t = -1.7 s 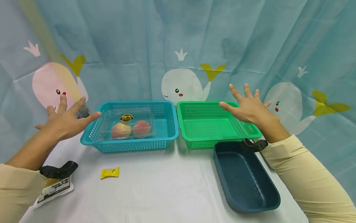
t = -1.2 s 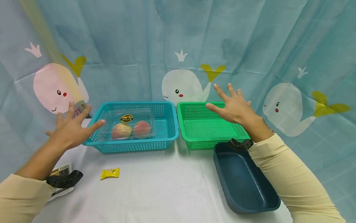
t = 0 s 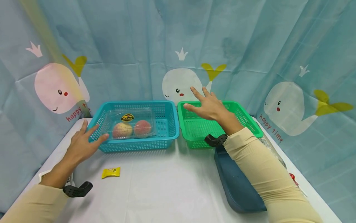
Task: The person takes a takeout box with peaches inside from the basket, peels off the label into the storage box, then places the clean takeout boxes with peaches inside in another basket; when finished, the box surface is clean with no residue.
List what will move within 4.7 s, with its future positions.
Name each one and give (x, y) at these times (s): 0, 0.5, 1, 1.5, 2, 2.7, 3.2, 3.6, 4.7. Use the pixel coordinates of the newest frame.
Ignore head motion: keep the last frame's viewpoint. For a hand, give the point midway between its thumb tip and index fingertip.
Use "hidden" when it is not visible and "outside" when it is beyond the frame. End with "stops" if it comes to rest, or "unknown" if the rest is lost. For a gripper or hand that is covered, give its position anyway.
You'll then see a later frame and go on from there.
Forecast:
clear plastic takeout box with two peaches: (129, 125) (129, 125) (129, 125) (129, 125) (129, 125) (128, 126) (128, 124) (131, 124) (146, 116)
round black and gold label sticker: (128, 118) (128, 118) (128, 118) (128, 118) (128, 118) (128, 117) (128, 116) (131, 117) (149, 106)
right hand: (185, 95) (177, 96) (166, 96) (155, 101) (146, 110) (142, 117) (141, 116) (144, 115) (173, 110)

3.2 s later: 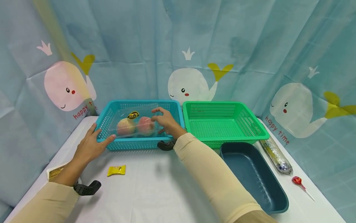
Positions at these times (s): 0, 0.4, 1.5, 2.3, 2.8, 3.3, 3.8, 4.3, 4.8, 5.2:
clear plastic takeout box with two peaches: (134, 123) (137, 122) (153, 115) (168, 141) (172, 162) (175, 173) stops
round black and gold label sticker: (133, 115) (137, 116) (155, 105) (170, 131) (173, 153) (176, 164) (177, 167) stops
right hand: (147, 115) (150, 114) (179, 109) (198, 137) (203, 159) (201, 171) stops

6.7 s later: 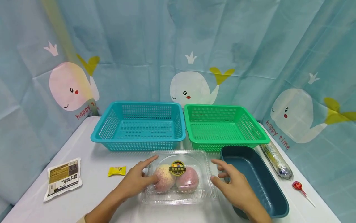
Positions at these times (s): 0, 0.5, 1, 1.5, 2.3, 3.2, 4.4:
round black and gold label sticker: (177, 168) (177, 168) (177, 168) (177, 168) (177, 169) (205, 153) (238, 177)
right hand: (207, 170) (210, 146) (196, 145) (179, 155) (175, 166) (202, 148) (235, 173)

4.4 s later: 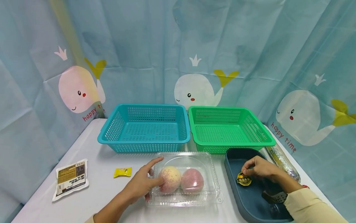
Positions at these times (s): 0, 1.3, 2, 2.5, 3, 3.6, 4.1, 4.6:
clear plastic takeout box with two peaches: (182, 179) (182, 179) (183, 179) (184, 177) (194, 156) (225, 122) (235, 126) (231, 128)
left hand: (160, 170) (160, 170) (159, 173) (155, 174) (161, 149) (199, 113) (214, 114) (212, 120)
right hand: (240, 175) (258, 136) (263, 135) (263, 141) stops

